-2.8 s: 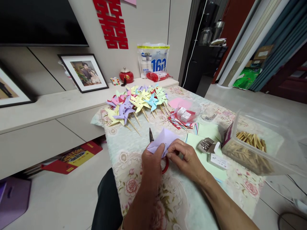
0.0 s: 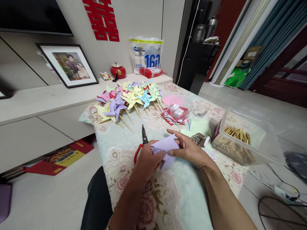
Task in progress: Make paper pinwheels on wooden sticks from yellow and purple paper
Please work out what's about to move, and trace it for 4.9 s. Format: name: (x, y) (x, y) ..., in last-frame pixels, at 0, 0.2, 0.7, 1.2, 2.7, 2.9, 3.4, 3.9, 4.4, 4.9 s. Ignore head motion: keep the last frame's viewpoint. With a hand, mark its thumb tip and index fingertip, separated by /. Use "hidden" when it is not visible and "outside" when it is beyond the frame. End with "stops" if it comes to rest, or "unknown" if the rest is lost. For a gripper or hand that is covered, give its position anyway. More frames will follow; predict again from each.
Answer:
purple paper pinwheel: (166, 149) (166, 149) (166, 146) (165, 146) (158, 141) (158, 141) (158, 141) (158, 142) (159, 142) (167, 150)
left hand: (167, 151)/(164, 144) (167, 150)/(164, 144) (169, 148)/(164, 137) (167, 147)/(161, 138) (160, 144)/(155, 137) (161, 145)/(156, 138) (163, 146)/(158, 139) (163, 146)/(158, 139) (163, 146)/(158, 140) (167, 153)/(165, 142)
right hand: (169, 153)/(166, 131) (168, 153)/(165, 132) (167, 146)/(168, 129) (168, 143)/(167, 131) (165, 148)/(165, 151) (165, 148)/(166, 152) (167, 147)/(168, 151) (168, 147)/(169, 151) (167, 148)/(168, 152) (179, 135)/(174, 123)

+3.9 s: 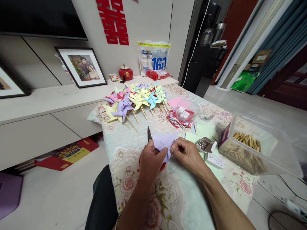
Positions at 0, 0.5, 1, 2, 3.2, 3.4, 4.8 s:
purple paper pinwheel: (165, 144) (165, 144) (173, 153) (175, 152) (176, 144) (171, 144) (166, 144)
left hand: (169, 148)/(164, 141) (169, 149)/(164, 142) (173, 156)/(171, 145) unknown
right hand: (174, 150)/(174, 154) (173, 151)/(174, 155) (186, 138)/(181, 126) (178, 156)/(173, 130) (180, 143)/(180, 124) (179, 144)/(179, 126) (173, 149)/(174, 152)

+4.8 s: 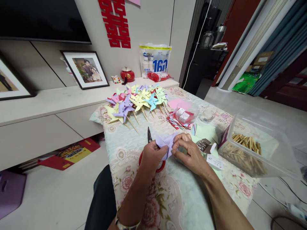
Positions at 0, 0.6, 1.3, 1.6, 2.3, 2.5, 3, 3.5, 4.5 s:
purple paper pinwheel: (166, 144) (167, 146) (167, 145) (170, 153) (172, 151) (172, 152) (177, 145) (176, 141) (166, 143)
left hand: (171, 146)/(169, 142) (172, 148)/(171, 144) (172, 148)/(171, 145) (171, 156)/(171, 154) (169, 156)/(172, 153) (169, 156)/(172, 154) (175, 138)/(173, 137) (181, 143)/(178, 140) (169, 142)/(169, 139)
right hand: (172, 150)/(173, 153) (174, 150)/(174, 154) (175, 146)/(176, 148) (180, 145)/(178, 128) (175, 156)/(169, 133) (175, 157)/(169, 134) (178, 146)/(179, 127) (178, 143)/(179, 127) (174, 147)/(174, 129)

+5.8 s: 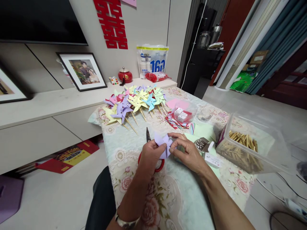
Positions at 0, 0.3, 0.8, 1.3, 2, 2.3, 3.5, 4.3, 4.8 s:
purple paper pinwheel: (164, 144) (164, 144) (164, 145) (165, 144) (167, 144) (168, 144) (170, 146) (157, 137) (159, 139)
left hand: (169, 144)/(168, 142) (169, 145)/(169, 142) (170, 145)/(169, 143) (170, 145)/(169, 143) (170, 144)/(168, 141) (171, 145)/(169, 142) (173, 146)/(172, 142) (159, 137)/(157, 135) (162, 139)/(160, 137)
right hand: (171, 149)/(172, 152) (172, 148)/(173, 152) (173, 148)/(173, 152) (172, 148)/(172, 151) (205, 140)/(202, 144) (203, 146)/(203, 149) (204, 145)/(202, 147) (175, 147)/(174, 147) (176, 148)/(176, 147)

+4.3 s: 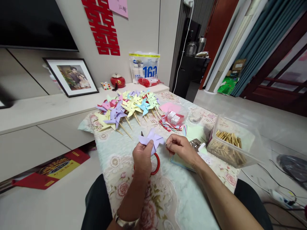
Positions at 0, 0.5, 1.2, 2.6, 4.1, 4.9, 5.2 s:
purple paper pinwheel: (153, 141) (154, 142) (156, 143) (162, 145) (163, 145) stops
left hand: (154, 140)/(152, 139) (157, 142)/(155, 140) (159, 143)/(158, 141) (167, 147)/(167, 145) stops
right hand: (169, 149)/(169, 149) (170, 149)/(171, 148) (171, 148)/(171, 147) (168, 146)/(168, 149) (168, 147)/(170, 150) (167, 146)/(169, 143) (167, 145)/(169, 132)

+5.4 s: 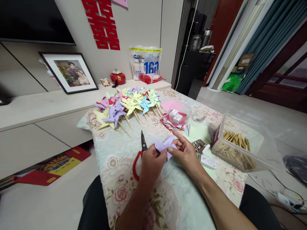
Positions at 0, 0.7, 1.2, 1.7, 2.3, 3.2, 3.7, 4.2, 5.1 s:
left hand: (169, 150)/(168, 147) (169, 150)/(167, 146) (171, 151)/(169, 147) (168, 148)/(166, 143) (172, 151)/(170, 146) (170, 149)/(168, 146) (170, 149)/(168, 145) stops
right hand: (168, 148)/(171, 131) (168, 149)/(170, 131) (169, 148)/(171, 130) (175, 141)/(173, 133) (169, 151)/(170, 153) (230, 142)/(235, 143) (236, 138)/(227, 140) (196, 131)/(192, 112) (169, 145)/(170, 148)

